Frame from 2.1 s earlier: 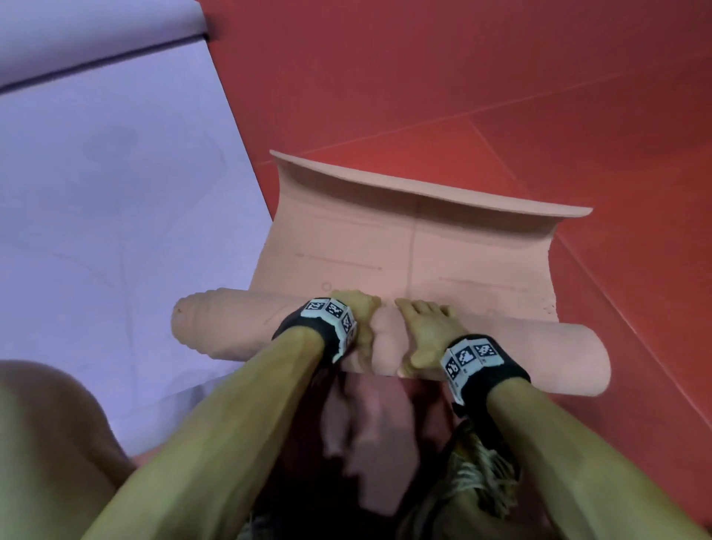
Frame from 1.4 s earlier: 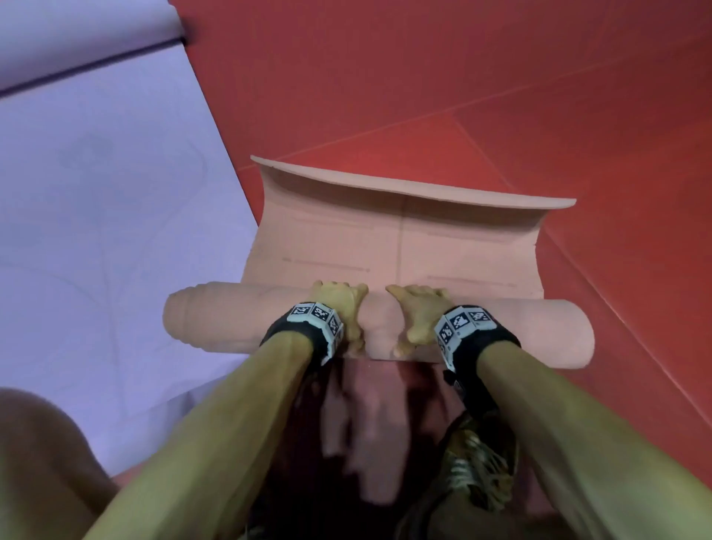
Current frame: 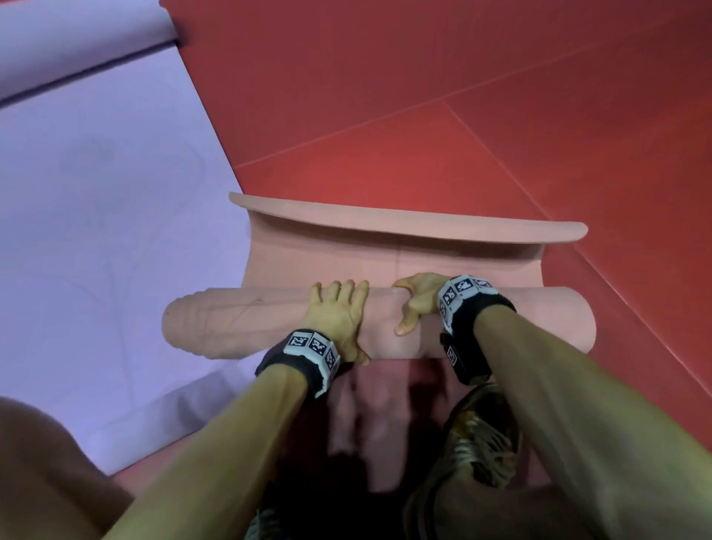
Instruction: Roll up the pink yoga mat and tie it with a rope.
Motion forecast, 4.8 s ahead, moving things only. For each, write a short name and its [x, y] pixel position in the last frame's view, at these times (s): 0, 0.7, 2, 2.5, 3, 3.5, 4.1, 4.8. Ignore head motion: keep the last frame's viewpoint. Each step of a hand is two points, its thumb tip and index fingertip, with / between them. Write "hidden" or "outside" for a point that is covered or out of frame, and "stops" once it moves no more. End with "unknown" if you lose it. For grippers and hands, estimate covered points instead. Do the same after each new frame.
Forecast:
pink yoga mat: [384, 308] [380, 326] [375, 308] [377, 318] [373, 310] [379, 313] stops
left hand: [367, 361]/[361, 283] [370, 359]/[373, 318] [357, 351]/[351, 283] [367, 351]/[360, 296] [362, 349]/[346, 292] [371, 342]/[353, 283] [369, 349]/[352, 264] [360, 348]/[356, 279]
right hand: [400, 336]/[393, 307] [406, 349]/[390, 303] [396, 347]/[391, 272] [403, 344]/[384, 284] [400, 350]/[392, 274] [405, 336]/[389, 275] [415, 271]/[415, 267] [413, 280]/[421, 286]

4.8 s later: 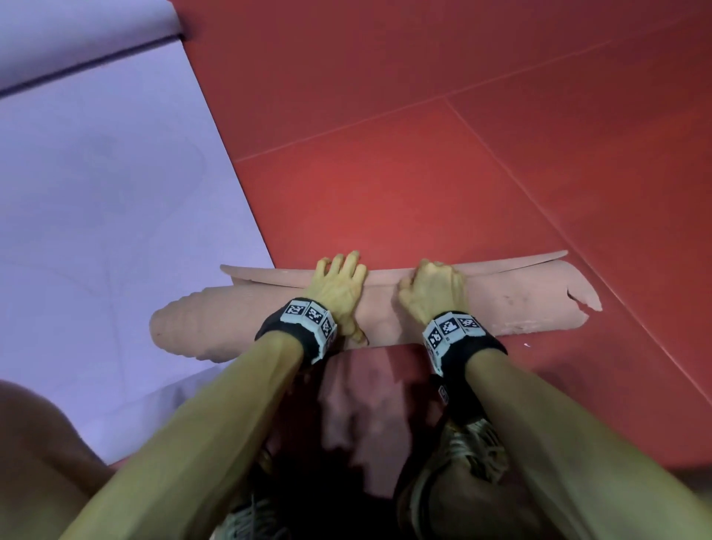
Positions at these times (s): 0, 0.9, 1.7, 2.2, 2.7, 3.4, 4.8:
pink yoga mat: [380, 308] [171, 65] hidden hidden hidden hidden hidden
left hand: [359, 342]/[356, 273] [175, 185]/[95, 126] unknown
right hand: [413, 275]/[420, 281] outside/[252, 31] unknown

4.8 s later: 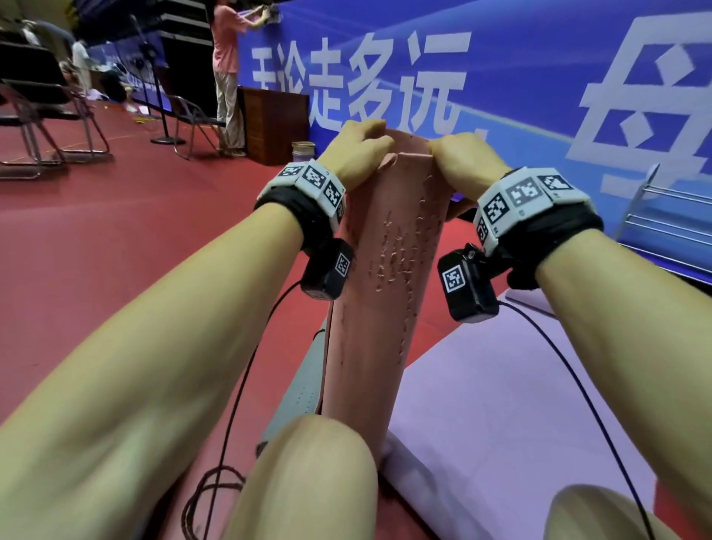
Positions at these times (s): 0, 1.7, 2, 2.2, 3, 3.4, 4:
pink yoga mat: [384, 295] [402, 318] [390, 371] [381, 370] [382, 348] [382, 227] [307, 297]
right hand: [440, 164]/[430, 174] [467, 137]/[465, 140] [437, 182]/[431, 184] [426, 208]/[430, 215] [435, 216]/[419, 212] [416, 127]/[410, 105] [332, 319]/[335, 294]

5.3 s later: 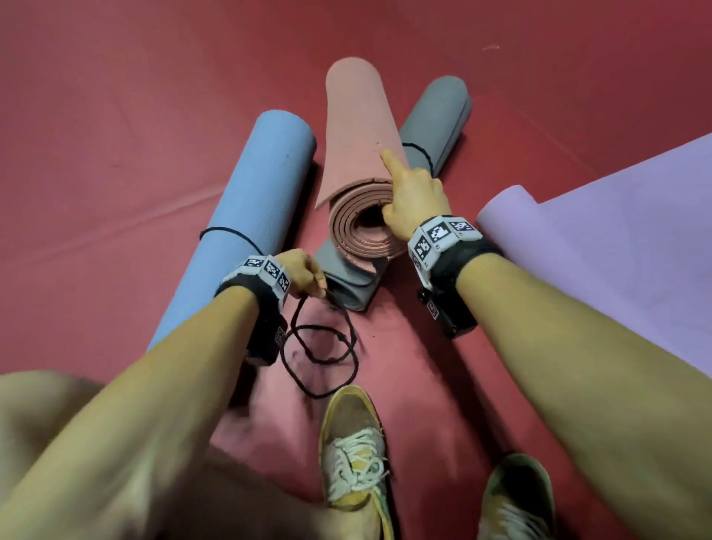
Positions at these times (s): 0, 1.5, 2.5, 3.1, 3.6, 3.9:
pink yoga mat: [360, 161] [512, 28] [461, 9] outside outside outside
black rope loop: [322, 332] outside outside outside outside outside
left hand: [319, 297]/[320, 292] outside outside outside outside outside
right hand: [401, 204]/[386, 155] outside [592, 26]/[587, 9] [423, 143]/[442, 119] outside outside

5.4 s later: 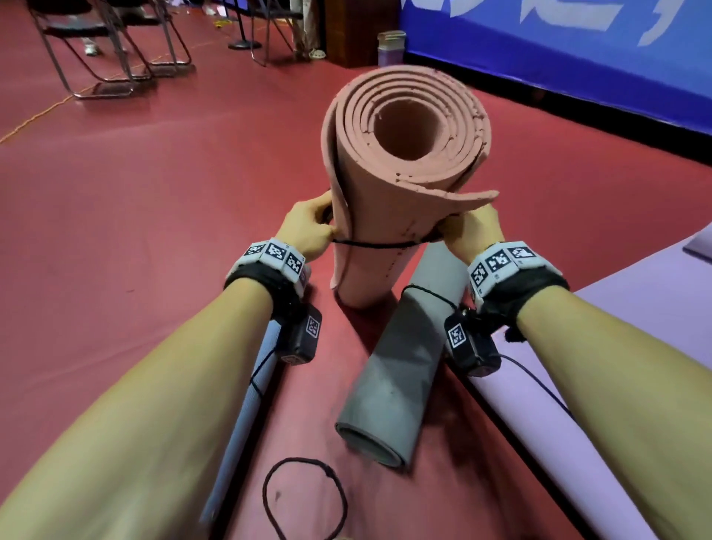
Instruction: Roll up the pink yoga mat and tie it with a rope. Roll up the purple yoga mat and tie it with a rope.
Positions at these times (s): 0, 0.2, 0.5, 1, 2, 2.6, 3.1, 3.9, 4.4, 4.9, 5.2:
pink yoga mat: [392, 195] [402, 214] [388, 256] [364, 331] [316, 308] stops
purple yoga mat: [645, 334] [645, 334] [645, 334] [645, 334] [645, 334] [645, 334] [645, 334] [709, 462] [682, 474] [669, 487] [663, 490]
black rope loop: [380, 244] [377, 286] [346, 292] [295, 302] stops
left hand: [335, 237]/[352, 217] [336, 265]/[338, 253] unknown
right hand: [447, 229]/[430, 233] [418, 262]/[411, 262] unknown

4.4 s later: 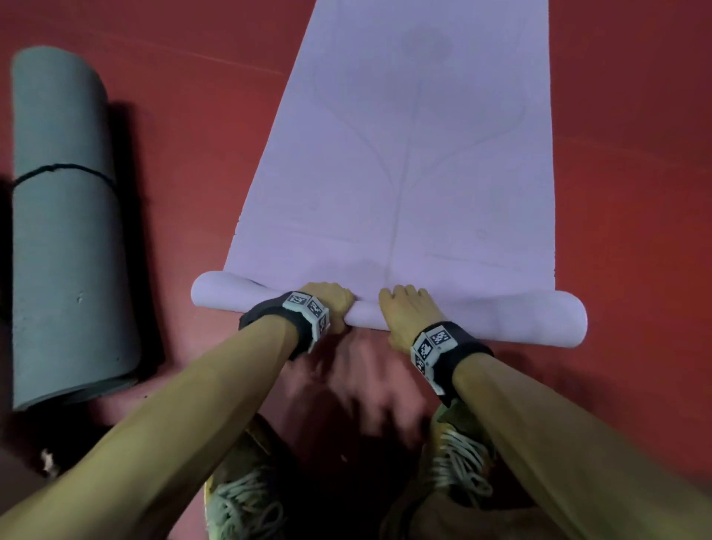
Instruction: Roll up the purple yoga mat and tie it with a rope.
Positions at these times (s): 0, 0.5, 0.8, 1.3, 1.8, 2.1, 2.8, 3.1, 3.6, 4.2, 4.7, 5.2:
purple yoga mat: [403, 178] [398, 196] [399, 204] [391, 207] [408, 213] [409, 203] [422, 185] [424, 185] [418, 189] [410, 203] [410, 188] [418, 182]
left hand: [339, 327]/[345, 309] [337, 325]/[345, 306] [346, 319]/[352, 303] [340, 308]/[344, 300] [345, 338]/[353, 308] [345, 335]/[349, 305] [338, 346]/[350, 311] [355, 333]/[357, 307] [350, 322]/[357, 294] [349, 339]/[357, 311] [357, 344]/[362, 310] [352, 334]/[364, 297]
right hand: [396, 332]/[390, 305] [385, 336]/[383, 316] [392, 334]/[398, 309] [393, 327]/[397, 313] [409, 337]/[411, 328] [403, 349]/[406, 329] [409, 345]/[410, 333] [407, 350]/[415, 316] [406, 337]/[415, 306] [414, 354]/[412, 326] [404, 347]/[404, 313] [409, 339]/[401, 304]

